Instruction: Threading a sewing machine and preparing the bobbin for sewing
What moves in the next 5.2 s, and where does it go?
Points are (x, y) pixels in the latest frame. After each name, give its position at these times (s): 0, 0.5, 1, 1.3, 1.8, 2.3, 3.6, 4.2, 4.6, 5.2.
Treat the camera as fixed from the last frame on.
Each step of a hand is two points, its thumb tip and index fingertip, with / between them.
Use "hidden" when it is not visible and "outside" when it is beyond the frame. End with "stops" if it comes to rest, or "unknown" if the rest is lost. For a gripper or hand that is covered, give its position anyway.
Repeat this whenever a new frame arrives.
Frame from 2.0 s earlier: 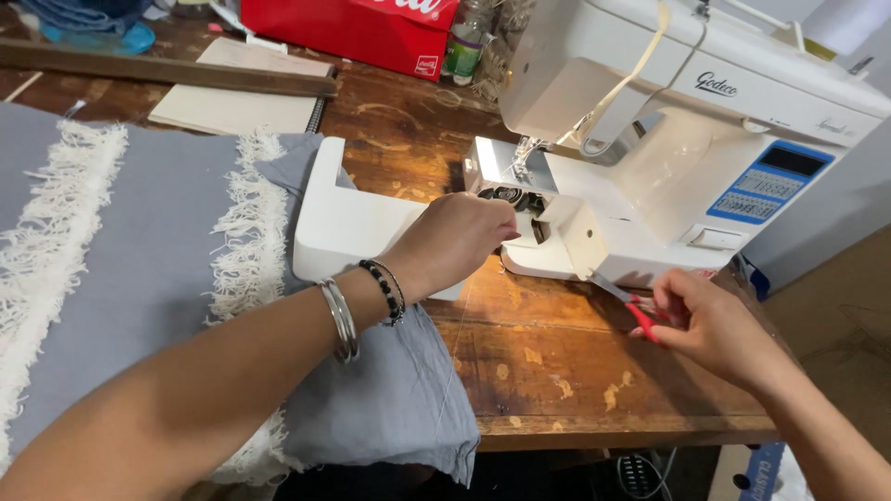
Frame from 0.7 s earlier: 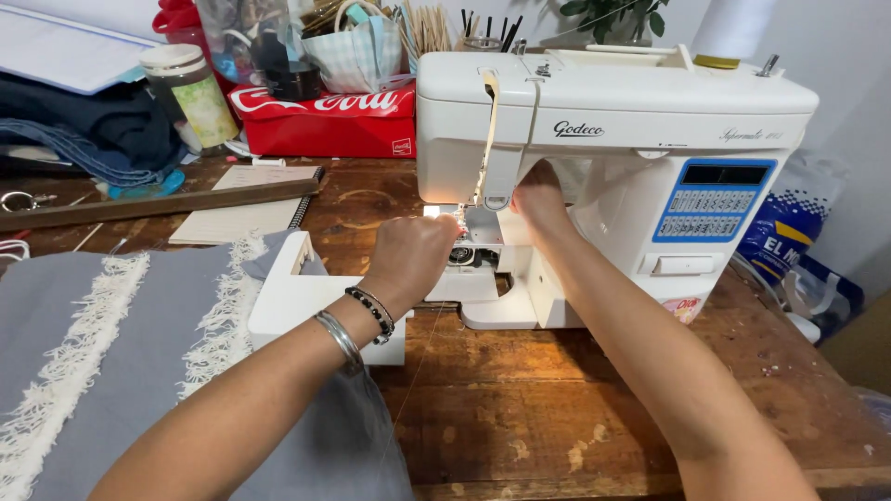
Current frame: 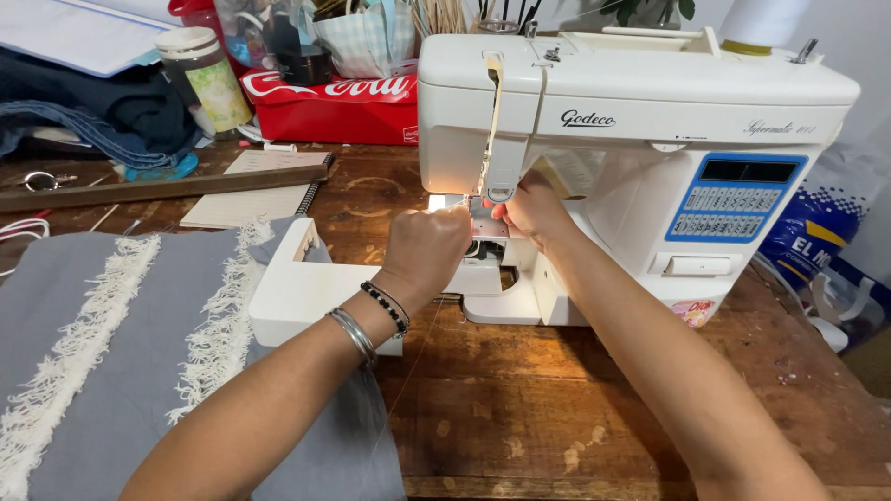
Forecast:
left hand: (451, 228)/(451, 249) (450, 228)/(449, 248) (450, 229)/(447, 249) (449, 228)/(444, 250) (445, 228)/(444, 249) (446, 225)/(446, 244) (462, 233)/(460, 230) (448, 229)/(455, 217) (443, 223)/(443, 211) (445, 204)/(443, 207)
right hand: (496, 185)/(485, 203) (498, 186)/(485, 202) (499, 189)/(488, 201) (499, 188)/(487, 200) (502, 188)/(488, 203) (500, 188)/(490, 201) (469, 221)/(474, 210) (486, 208)/(501, 202) (518, 186)/(523, 178) (471, 221)/(482, 211)

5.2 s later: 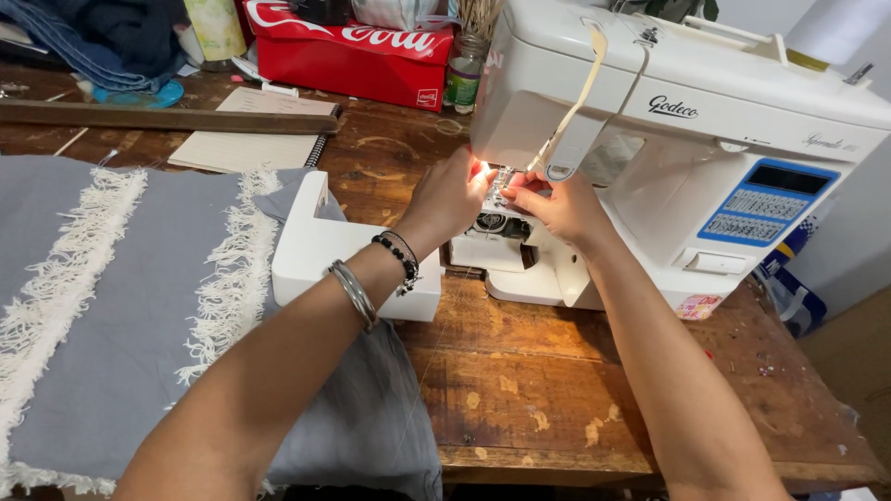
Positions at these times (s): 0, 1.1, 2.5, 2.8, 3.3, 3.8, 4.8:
thin white sewing thread: hidden (439, 332) (450, 324) (453, 324) (463, 279) (526, 217) (547, 231)
left hand: (485, 175)/(479, 178) (484, 218)/(484, 216) (461, 243)/(460, 233) (462, 242)/(459, 235) (467, 254)/(463, 236) (485, 296)/(454, 272) (499, 239)/(499, 250)
right hand: (503, 196)/(513, 187) (560, 163)/(558, 185) (533, 221)/(507, 211) (525, 194)/(526, 190) (527, 175)/(543, 172) (558, 219)/(556, 218) (569, 230)/(568, 234)

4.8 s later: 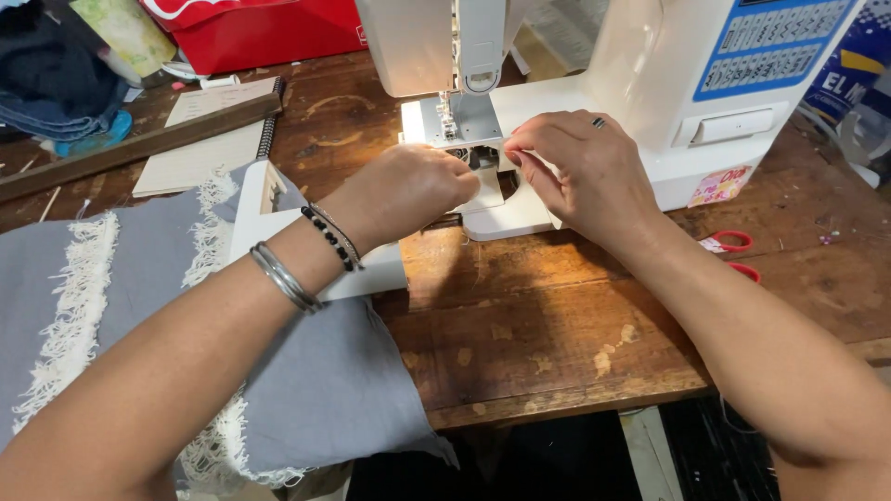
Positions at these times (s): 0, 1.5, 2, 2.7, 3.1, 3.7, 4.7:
left hand: (450, 182)/(453, 194) (477, 240)/(449, 219) (405, 174)/(424, 195) (397, 171)/(399, 201) (442, 219)/(415, 209) (414, 205)/(429, 227) (431, 203)/(428, 221)

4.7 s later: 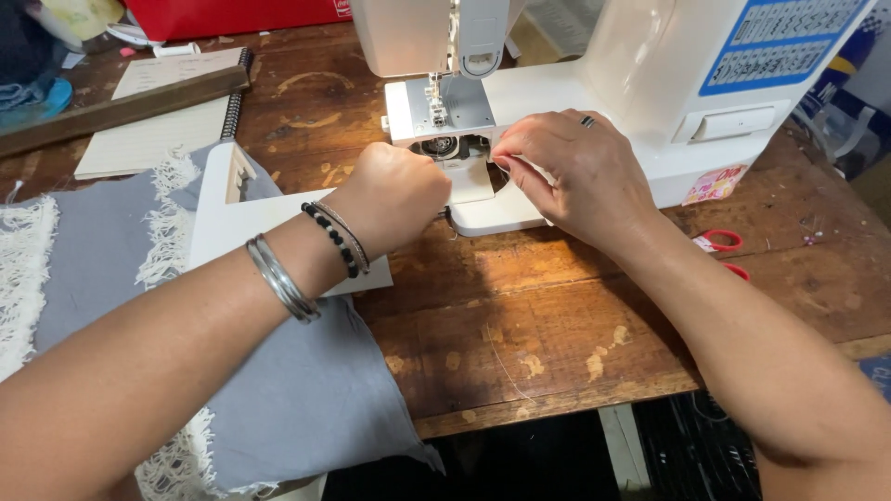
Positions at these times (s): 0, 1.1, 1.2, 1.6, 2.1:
white plastic extension table: (256, 223) (299, 225) (342, 199) (450, 177) (433, 183)
left hand: (417, 194)/(413, 214) (310, 292)/(307, 182) (355, 265)/(350, 159) (472, 229)/(459, 139) (394, 133)/(379, 111)
right hand: (505, 155)/(502, 161) (566, 85)/(551, 75) (562, 88)/(548, 77) (486, 200)/(498, 115) (496, 239)/(500, 122)

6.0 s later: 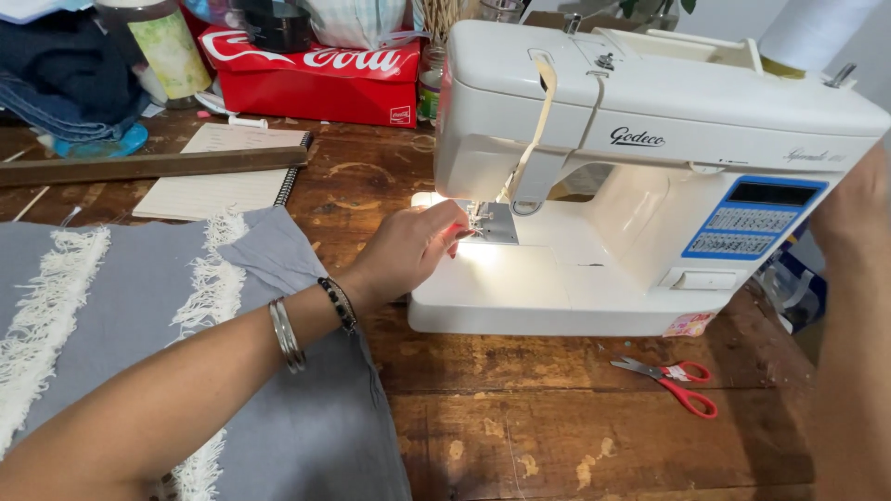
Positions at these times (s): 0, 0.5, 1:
left hand: (461, 230)/(463, 235) (431, 228)/(432, 238) (442, 232)/(429, 243)

